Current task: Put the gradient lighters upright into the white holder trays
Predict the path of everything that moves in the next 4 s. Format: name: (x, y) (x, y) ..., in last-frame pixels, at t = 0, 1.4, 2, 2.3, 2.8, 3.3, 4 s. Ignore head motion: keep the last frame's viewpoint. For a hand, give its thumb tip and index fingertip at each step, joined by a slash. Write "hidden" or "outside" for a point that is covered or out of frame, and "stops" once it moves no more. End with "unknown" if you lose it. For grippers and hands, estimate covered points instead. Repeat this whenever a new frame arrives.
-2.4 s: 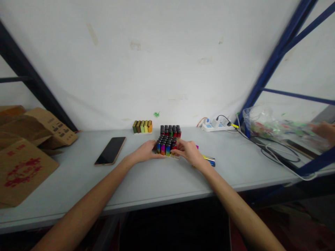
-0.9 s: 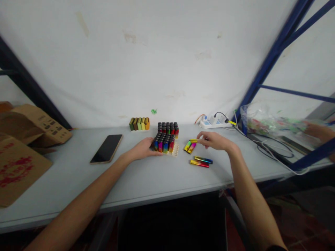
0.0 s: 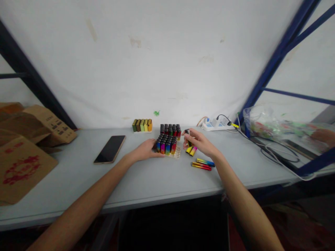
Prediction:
silver-gold gradient lighter: (188, 138) (182, 147) (173, 150) (174, 150) (171, 152) stops
pink-gold gradient lighter: (193, 151) (193, 151) (193, 151) (193, 151) (193, 151) (197, 149) (193, 134)
right hand: (184, 136)/(186, 141) (177, 139)/(182, 144) (172, 150)/(175, 152) (172, 150)/(176, 152) (191, 141)/(194, 143) (195, 147)/(195, 142) (189, 131)/(189, 135)

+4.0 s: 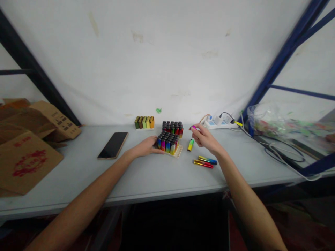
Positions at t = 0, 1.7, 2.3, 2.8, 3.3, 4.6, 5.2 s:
pink-gold gradient lighter: (196, 130) (183, 141) (183, 142) stops
green-gold gradient lighter: (191, 144) (191, 144) (191, 144) (191, 144) (194, 142) (195, 133) (187, 142)
right hand: (191, 128)/(191, 132) (182, 138)/(187, 144) (181, 141)/(184, 145) (190, 139)/(189, 140) (191, 144)/(192, 141) (191, 132)/(196, 140) (185, 139)/(192, 145)

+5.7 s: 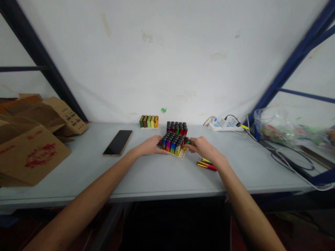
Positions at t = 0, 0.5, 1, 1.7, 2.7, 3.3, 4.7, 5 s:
blue-gold gradient lighter: (208, 161) (208, 161) (209, 156) (205, 144) (202, 138) (196, 139) (186, 145) (186, 145)
red-gold gradient lighter: (207, 166) (207, 166) (202, 154) (197, 152) stops
right hand: (184, 145)/(189, 151) (200, 162)/(201, 157) (200, 155)/(201, 153) (197, 134)/(193, 142) (193, 134)/(199, 142) (192, 130)/(196, 144) (184, 141)/(190, 143) (184, 143)/(192, 146)

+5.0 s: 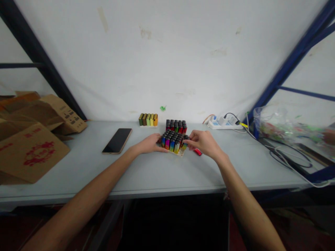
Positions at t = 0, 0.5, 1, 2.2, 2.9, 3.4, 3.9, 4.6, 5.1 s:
red-gold gradient lighter: (196, 151) (196, 151) (196, 149) (196, 138) (193, 136) (194, 134) (184, 145) (184, 146) (185, 140)
right hand: (183, 141)/(191, 143) (183, 145)/(189, 147) (188, 146)/(194, 147) (192, 132)/(192, 138) (185, 135)/(192, 142) (189, 133)/(190, 138) (184, 144)/(185, 145) (183, 147)/(186, 149) (182, 144)/(186, 141)

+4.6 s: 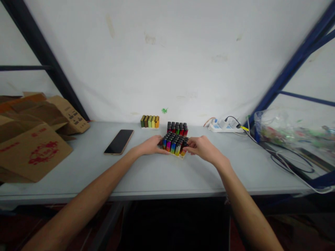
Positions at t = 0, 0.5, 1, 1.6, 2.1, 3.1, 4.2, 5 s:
white holder tray of gradient lighters: (175, 145) (175, 144) (177, 140) (177, 140) (177, 140) (176, 141) (176, 141) (167, 142)
red-gold gradient lighter: (185, 149) (186, 141) stops
left hand: (170, 154)/(163, 145) (172, 154)/(167, 142) (175, 149)/(166, 142) (174, 149)/(167, 145) (174, 150)/(166, 143) (153, 135)/(150, 139) (160, 121)/(163, 128) (159, 152)/(160, 124)
right hand: (184, 149)/(187, 151) (183, 146)/(187, 143) (179, 151)/(182, 137) (178, 150)/(183, 143) (178, 150)/(182, 142) (193, 135)/(192, 139) (190, 125)/(188, 129) (186, 129)/(189, 121)

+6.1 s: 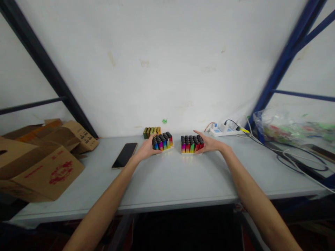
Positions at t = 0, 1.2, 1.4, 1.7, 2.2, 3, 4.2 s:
white holder tray of gradient lighters: (163, 142) (176, 134) stops
white holder tray of gradient lighters: (192, 144) (188, 149) (188, 149) (186, 152) (190, 147) (192, 152) (190, 151)
left hand: (162, 152)/(158, 135) (167, 145)/(162, 132) (167, 147)/(166, 138) (168, 144)/(170, 141) (191, 159)/(182, 138) (194, 161)/(187, 138) (193, 162)/(185, 136)
right hand: (197, 154)/(194, 131) (179, 152)/(177, 139) (178, 151)/(178, 140) (174, 150)/(178, 140) (182, 137)/(187, 141) (185, 138)/(190, 144) (185, 145)/(182, 143)

